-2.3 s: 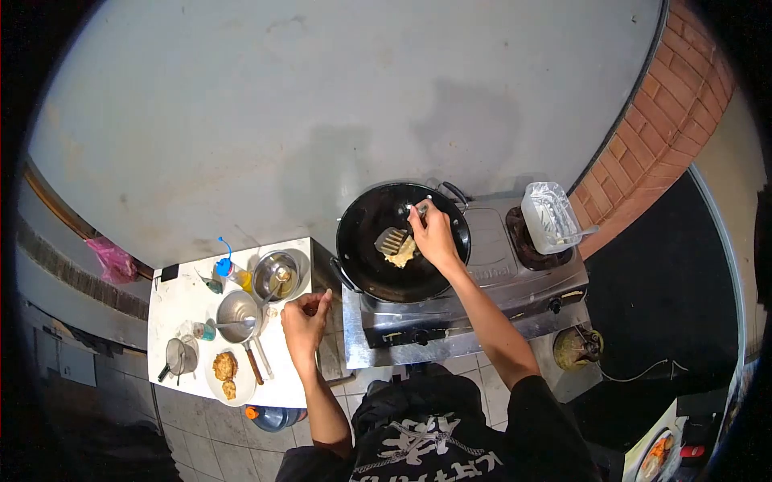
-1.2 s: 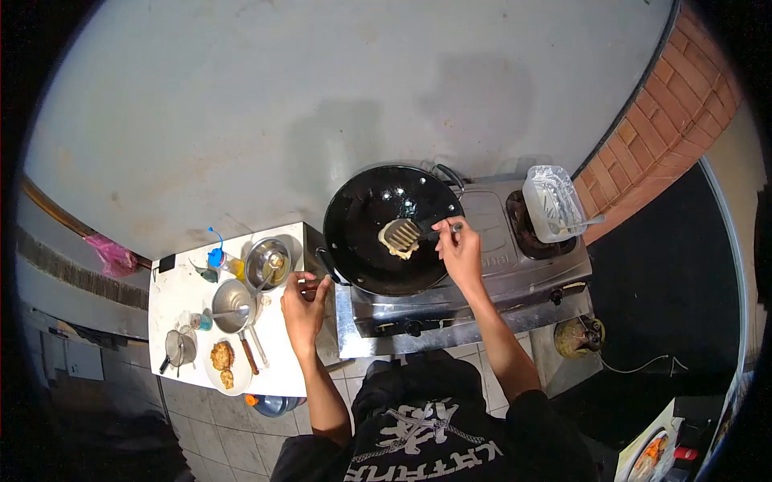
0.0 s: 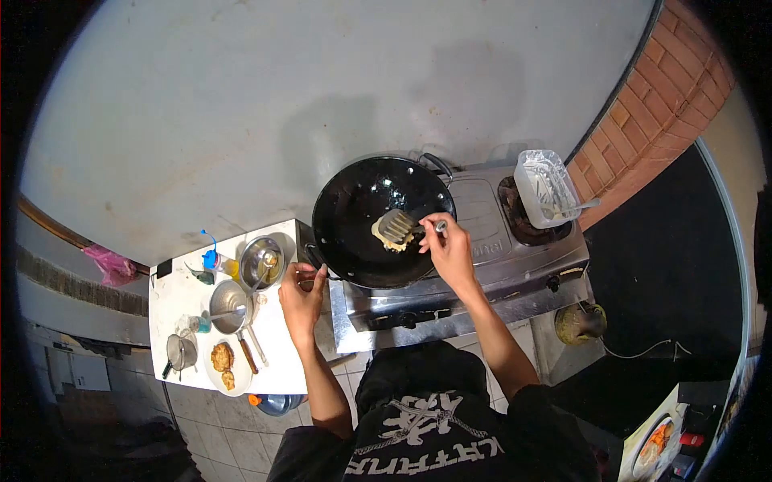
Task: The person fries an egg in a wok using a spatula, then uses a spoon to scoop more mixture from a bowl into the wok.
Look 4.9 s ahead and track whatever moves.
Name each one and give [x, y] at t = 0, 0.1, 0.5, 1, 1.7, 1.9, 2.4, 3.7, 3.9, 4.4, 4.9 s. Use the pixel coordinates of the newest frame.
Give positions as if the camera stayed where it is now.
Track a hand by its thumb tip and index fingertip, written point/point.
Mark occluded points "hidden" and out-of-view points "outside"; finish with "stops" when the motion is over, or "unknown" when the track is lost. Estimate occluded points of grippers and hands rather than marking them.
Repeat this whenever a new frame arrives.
slotted metal spatula: [408, 227] [406, 220] [411, 233] [408, 235] [406, 234] [404, 230] [417, 228] [405, 229] [408, 217] [400, 211] [400, 208]
left hand: [324, 268]/[311, 271] [325, 267]/[311, 269] [326, 266]/[314, 270] [326, 264]/[314, 271] [322, 267]/[317, 279] [324, 270]/[318, 281] [325, 276]/[320, 285] [327, 275]/[323, 284] [326, 274]/[322, 282] stops
right hand: [426, 224]/[426, 223] [430, 215]/[430, 216] [439, 223]/[437, 226] [438, 235]/[436, 234] [433, 232]/[432, 230] [426, 229]/[429, 226] [444, 218]/[445, 220] [430, 224]/[430, 224] [432, 210]/[434, 210] [412, 213]/[419, 211] [408, 212]/[414, 209]

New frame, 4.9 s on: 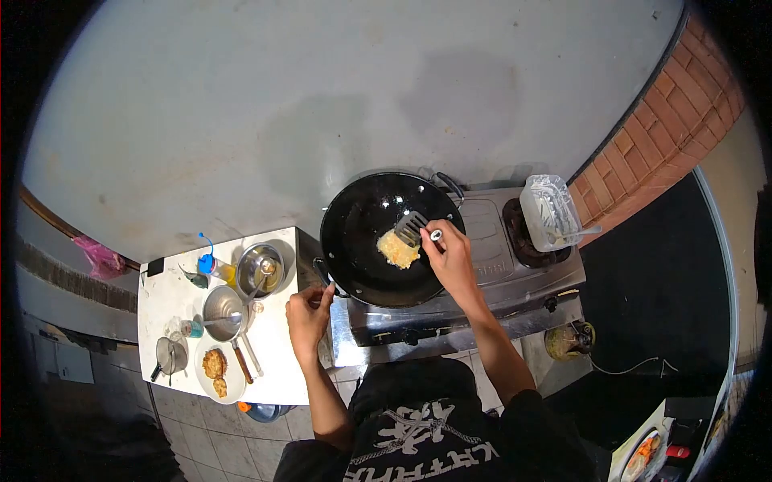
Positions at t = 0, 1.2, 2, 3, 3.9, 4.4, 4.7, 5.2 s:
slotted metal spatula: [416, 229] [411, 222] [408, 223] [443, 212] [402, 211] [236, 264] [251, 267] [265, 267]
left hand: [333, 287]/[325, 295] [334, 289]/[326, 295] [336, 288]/[327, 293] [335, 287]/[324, 293] [316, 299]/[311, 307] [246, 322]/[247, 330] [253, 300]/[244, 301] [258, 291]/[257, 293]
right hand: [425, 234]/[430, 231] [426, 256]/[427, 247] [428, 262]/[425, 252] [480, 243]/[480, 236] [485, 223]/[476, 219] [279, 268]/[276, 262] [273, 271]/[272, 268] [286, 272]/[285, 269]

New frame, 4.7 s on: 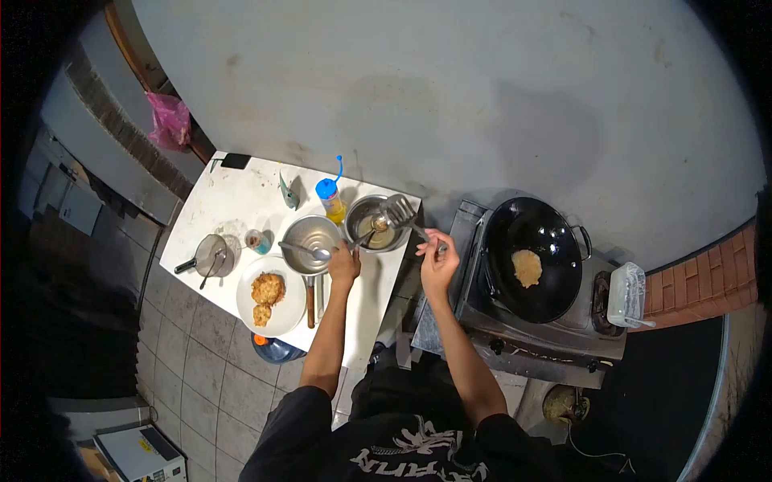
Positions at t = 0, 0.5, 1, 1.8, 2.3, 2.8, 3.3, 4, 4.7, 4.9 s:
slotted metal spatula: [409, 222] [409, 227] [404, 233] [405, 230] [407, 231] [407, 225] [409, 229] [410, 235] stops
left hand: [357, 248]/[344, 243] [360, 241]/[357, 241] [349, 237]/[353, 243] [343, 235]/[350, 240] [339, 235]/[346, 241] [342, 228]/[348, 235] [348, 229]/[351, 237] [353, 238]/[355, 247] [359, 243]/[359, 250] [363, 249]/[366, 250]

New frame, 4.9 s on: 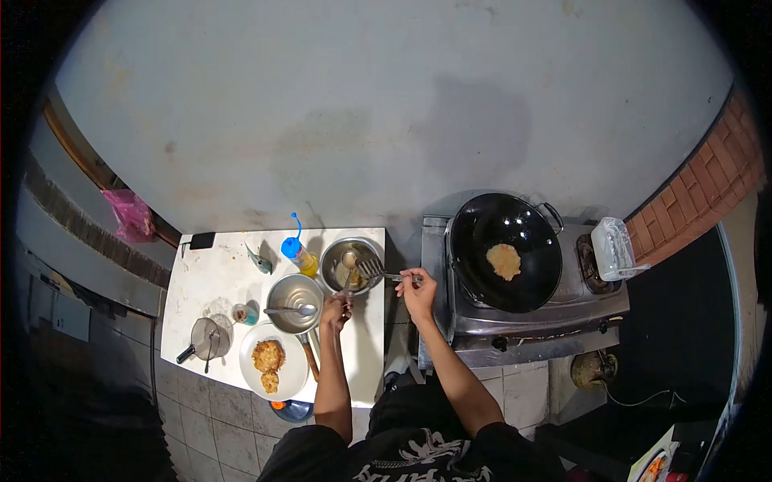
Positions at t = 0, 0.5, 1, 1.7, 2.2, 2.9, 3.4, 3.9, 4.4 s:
right hand: [404, 272]/[403, 272] [402, 277]/[398, 278] [407, 275]/[402, 277] [409, 271]/[402, 277] [413, 263]/[403, 272] [411, 263]/[400, 271] [408, 264]/[397, 273] [403, 268]/[392, 277] [400, 278]/[393, 283]

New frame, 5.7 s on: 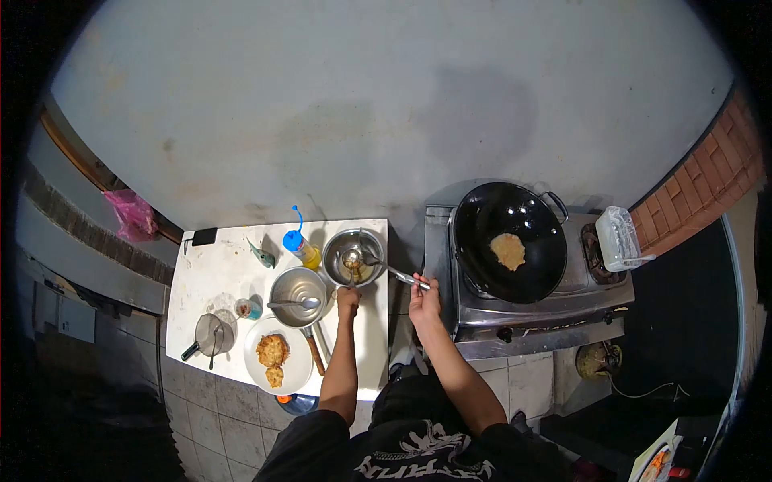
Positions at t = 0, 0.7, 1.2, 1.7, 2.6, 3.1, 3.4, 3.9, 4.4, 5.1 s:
slotted metal spatula: [387, 268] [377, 297] [542, 259] [544, 253] [538, 254] [551, 252] [537, 253] stops
left hand: [357, 288]/[357, 291] [352, 282]/[348, 294] [343, 281]/[332, 286] [433, 278]/[431, 280] [451, 268]/[441, 266] [460, 268]/[452, 267] stops
right hand: [434, 274]/[424, 277] [440, 308]/[425, 314] [614, 303]/[604, 304] [574, 252]/[568, 256] [557, 259]/[555, 259] [568, 254]/[564, 256] [556, 252]/[550, 256] [551, 258]/[547, 261] stops

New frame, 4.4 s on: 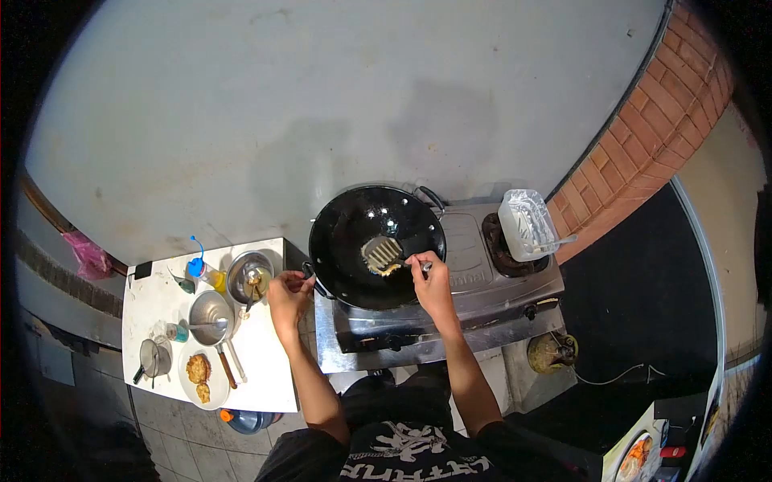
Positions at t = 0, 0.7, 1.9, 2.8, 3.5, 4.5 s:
slotted metal spatula: [393, 258] [394, 257] [393, 255] [402, 249] [401, 252] [415, 260]
right hand: [413, 257]/[411, 262] [413, 258]/[414, 260] [407, 257]/[411, 260] [419, 245]/[418, 250] [412, 255]/[416, 256] [425, 258]/[430, 259]

